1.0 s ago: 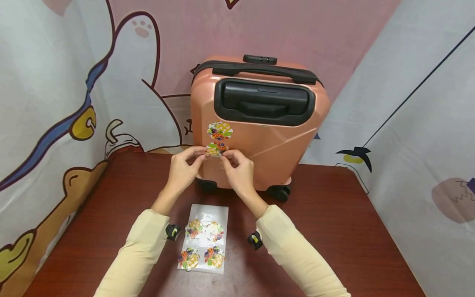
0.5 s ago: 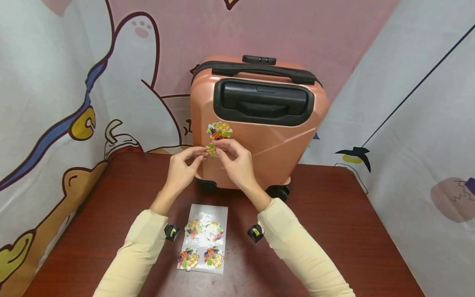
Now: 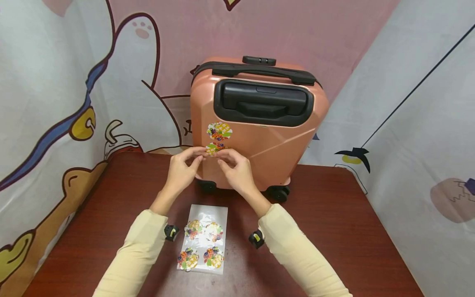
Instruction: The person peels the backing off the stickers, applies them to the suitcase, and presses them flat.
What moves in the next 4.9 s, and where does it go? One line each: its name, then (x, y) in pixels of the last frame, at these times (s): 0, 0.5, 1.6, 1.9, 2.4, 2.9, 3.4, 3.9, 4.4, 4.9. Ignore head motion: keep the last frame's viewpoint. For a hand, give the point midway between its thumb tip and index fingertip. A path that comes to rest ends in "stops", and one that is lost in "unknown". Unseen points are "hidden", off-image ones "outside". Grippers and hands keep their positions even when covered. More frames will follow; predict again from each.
left hand: (209, 153) (209, 154) (209, 153) (209, 154) (209, 154) (209, 155) (206, 164) (198, 178) (192, 202) (188, 219)
right hand: (222, 157) (222, 161) (230, 147) (233, 154) (237, 154) (237, 157) (237, 170) (235, 194) (236, 214) (235, 224)

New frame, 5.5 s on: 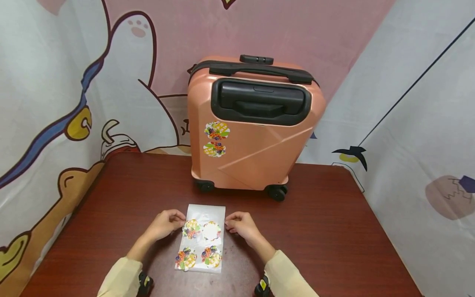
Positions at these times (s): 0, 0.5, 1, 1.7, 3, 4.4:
round fruit sticker: (191, 229) (191, 229) (191, 229) (194, 220) (198, 220) (197, 223)
left hand: (189, 222) (190, 222) (192, 220) (194, 214) (199, 215) (199, 213)
right hand: (231, 222) (230, 223) (230, 223) (230, 219) (209, 215) (208, 221)

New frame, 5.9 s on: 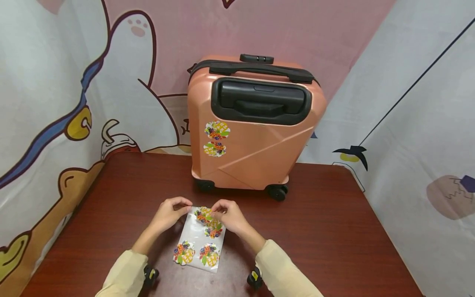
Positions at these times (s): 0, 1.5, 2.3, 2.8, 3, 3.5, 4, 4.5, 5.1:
round fruit sticker: (203, 216) (229, 188) (237, 174) (239, 171) stops
left hand: (196, 207) (224, 189) (234, 174) (236, 170) (237, 169) (237, 169) (235, 169) (238, 176) (235, 174)
right hand: (216, 215) (240, 188) (250, 173) (252, 170) (253, 169) (253, 169) (254, 169) (249, 173) (244, 166)

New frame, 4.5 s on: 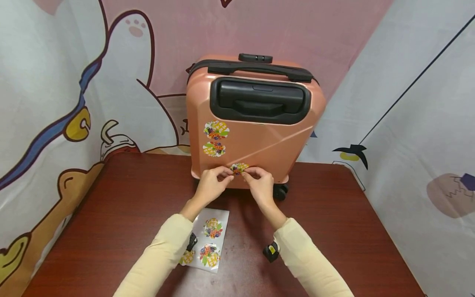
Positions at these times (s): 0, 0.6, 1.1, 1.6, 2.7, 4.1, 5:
left hand: (237, 175) (234, 174) (234, 174) (235, 174) (234, 174) (219, 182) (200, 200)
right hand: (248, 172) (244, 166) (243, 173) (245, 178) (255, 168) (245, 197) (234, 218)

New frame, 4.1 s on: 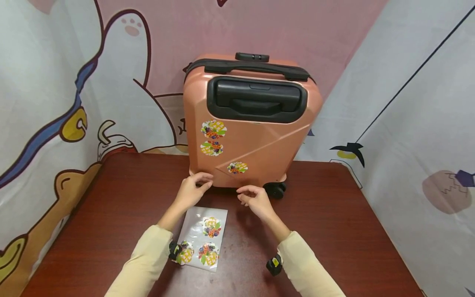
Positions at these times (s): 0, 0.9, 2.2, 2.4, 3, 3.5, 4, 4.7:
left hand: (217, 181) (198, 199) (192, 215) stops
right hand: (243, 196) (233, 217) (228, 221) (228, 220) (229, 219) (228, 220) (227, 218) (219, 220)

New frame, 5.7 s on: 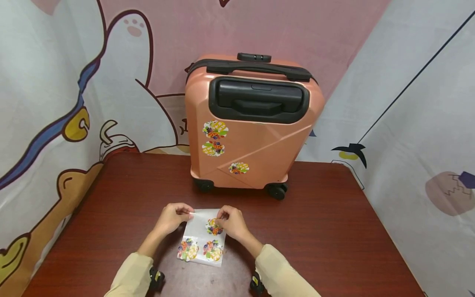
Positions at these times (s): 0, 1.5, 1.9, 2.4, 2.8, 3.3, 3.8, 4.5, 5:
round fruit sticker: (215, 226) (222, 215) (225, 208) (229, 206) (233, 194) (242, 179) (251, 169) (261, 162) (262, 160)
left hand: (197, 215) (199, 207) (218, 209) (225, 206) (230, 194) (240, 179) (249, 167) (259, 159) (260, 158)
right hand: (222, 221) (233, 215) (236, 208) (240, 204) (245, 195) (255, 179) (264, 168) (274, 159) (276, 158)

